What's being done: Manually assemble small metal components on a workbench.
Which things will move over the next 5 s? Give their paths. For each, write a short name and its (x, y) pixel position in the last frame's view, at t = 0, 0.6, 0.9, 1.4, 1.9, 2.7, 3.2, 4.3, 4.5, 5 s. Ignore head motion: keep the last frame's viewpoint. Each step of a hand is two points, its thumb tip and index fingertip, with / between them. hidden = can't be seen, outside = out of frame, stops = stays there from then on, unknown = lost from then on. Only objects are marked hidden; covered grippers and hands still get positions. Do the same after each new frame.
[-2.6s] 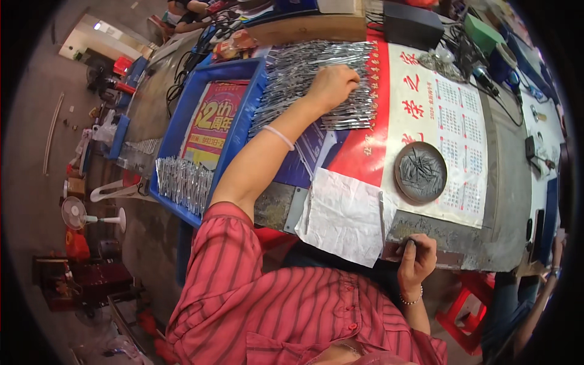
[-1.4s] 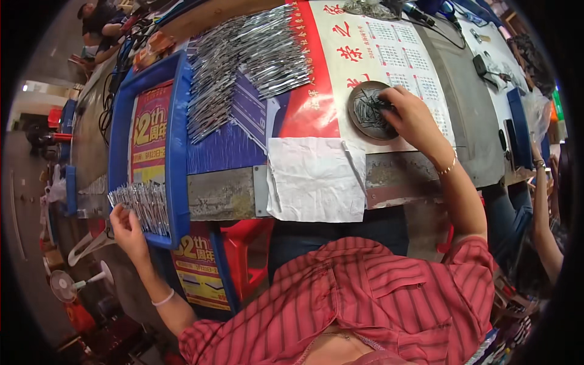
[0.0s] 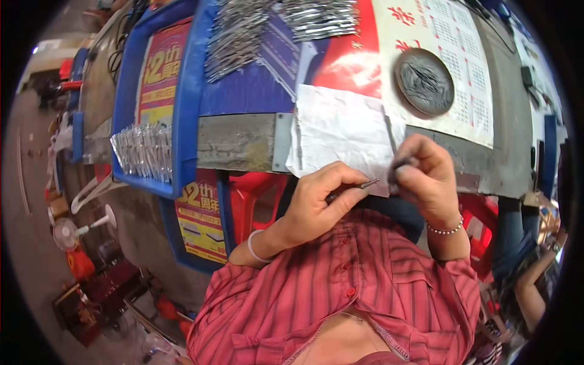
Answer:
slim silver metal rod: (362, 185) (371, 192) (370, 192) (370, 197) (370, 192) (372, 181) (324, 24) hidden hidden hidden
left hand: (357, 192)/(363, 182) (364, 198)/(368, 189) (361, 197)/(367, 188) (356, 202)/(362, 192) (352, 198)/(361, 184) (353, 191)/(363, 176) (322, 30)/(322, 22) (158, 149)/(149, 147) (158, 144)/(154, 149) (130, 155)/(127, 155)
right hand: (396, 171)/(398, 163) (397, 193)/(399, 176) (399, 196)/(397, 176) (391, 200)/(392, 187) (389, 190)/(392, 190) (382, 184)/(387, 180) outside/(305, 359) (399, 181)/(400, 174) (427, 155)/(428, 146) (435, 85)/(437, 74)

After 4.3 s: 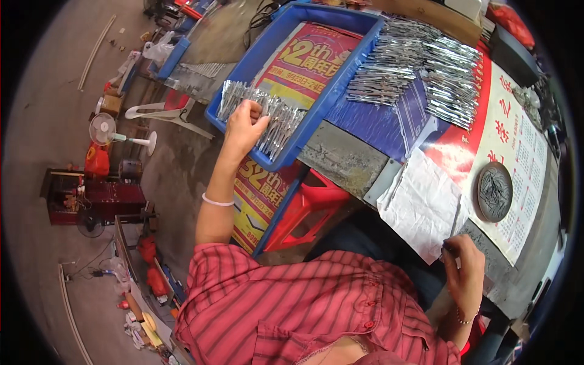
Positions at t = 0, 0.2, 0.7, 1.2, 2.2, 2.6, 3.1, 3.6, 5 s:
slim silver metal rod: hidden hidden hidden (427, 234) (434, 248) (439, 247) (436, 246) (439, 238) hidden
left hand: (267, 117)/(259, 110) (269, 113)/(262, 114) (245, 105)/(242, 103) (419, 238)/(428, 227) (427, 250)/(433, 244) (427, 247)/(436, 240) (421, 247)/(433, 240) (423, 242)/(436, 233) (423, 304)/(447, 287)
right hand: (447, 253)/(451, 248) (473, 244)/(476, 238) (499, 196)/(505, 188) (505, 200)/(505, 197) (460, 242)/(458, 243) (457, 250)/(453, 247) unknown

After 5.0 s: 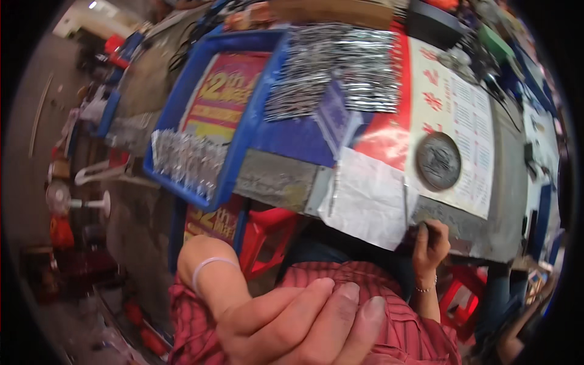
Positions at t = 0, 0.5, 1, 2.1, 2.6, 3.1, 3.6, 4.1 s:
slim silver metal rod: hidden hidden hidden (335, 201) (392, 221) (387, 237) stops
left hand: (369, 316)/(387, 297) (189, 161)/(185, 157) (185, 166)/(182, 153) (335, 222)/(339, 183) (384, 230)/(397, 214) (382, 241)/(387, 233) stops
right hand: (423, 226)/(426, 225) (434, 218)/(435, 214) (457, 170)/(460, 159) (462, 161)/(464, 159) (437, 207)/(434, 192) (419, 227)/(414, 219) (412, 244)/(415, 230) (411, 244)/(414, 230)

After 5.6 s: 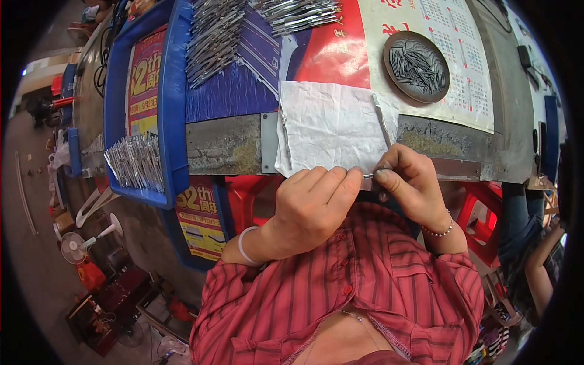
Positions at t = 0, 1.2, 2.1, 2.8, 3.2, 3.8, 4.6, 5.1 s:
slim silver metal rod: (367, 176) outside hidden hidden hidden hidden hidden hidden
slim silver metal rod: hidden hidden hidden hidden hidden hidden (267, 166) (366, 175)
left hand: (342, 189)/(357, 170) outside (251, 193)/(248, 180) (157, 176)/(152, 167) (142, 162)/(137, 157) (133, 170)/(124, 157) (265, 179)/(255, 133) (360, 183)/(368, 170)
right hand: (377, 175)/(383, 178) (432, 145)/(436, 137) (428, 63)/(427, 56) (475, 210)/(473, 186) (461, 151)/(460, 139) (420, 64)/(422, 56) (426, 102)/(421, 79) (401, 159)/(397, 155)

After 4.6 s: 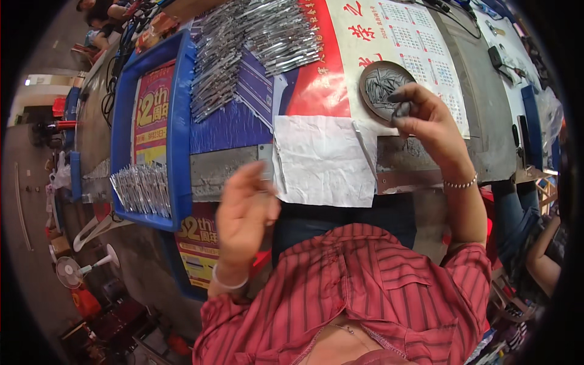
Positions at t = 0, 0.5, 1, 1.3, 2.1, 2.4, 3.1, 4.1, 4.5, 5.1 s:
slim silver metal rod: (266, 188) (352, 191) (348, 197) (350, 198) (350, 188) (353, 181) (270, 5) hidden hidden hidden
left hand: (264, 199)/(255, 160) (347, 199)/(353, 187) (344, 204)/(350, 194) (346, 207)/(347, 193) (335, 206)/(339, 183) (338, 200)/(342, 175) (273, 9)/(271, 2) (246, 22)/(252, 13) (254, 15)/outside (147, 90)/(146, 80)
right hand: (398, 121)/(393, 102) (379, 172)/(376, 169) (365, 178)/(365, 177) (361, 192)/(363, 188) (362, 179)/(359, 180) (363, 173)/(360, 174) (412, 171)/(414, 165) (400, 167)/(403, 163) (398, 168)/(403, 165) (411, 161)/(413, 155)

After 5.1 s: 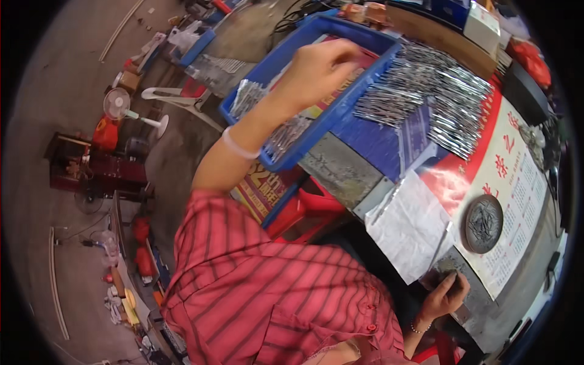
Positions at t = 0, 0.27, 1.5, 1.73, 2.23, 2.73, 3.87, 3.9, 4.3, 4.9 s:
slim silver metal rod: hidden hidden (247, 109) (331, 173) (416, 248) (410, 266) (411, 276) stops
left hand: (353, 64)/(356, 55) (252, 117)/(252, 110) (253, 115)/(246, 107) (332, 188)/(328, 170) (409, 254)/(421, 246) (406, 270)/(415, 264) (400, 278)/(408, 271) stops
right hand: (452, 277)/(456, 275) (456, 272)/(457, 270) (493, 228)/(497, 224) (496, 225)/(499, 219) (491, 229)/(492, 228) (445, 270)/(443, 270) (424, 278)/(422, 277) stops

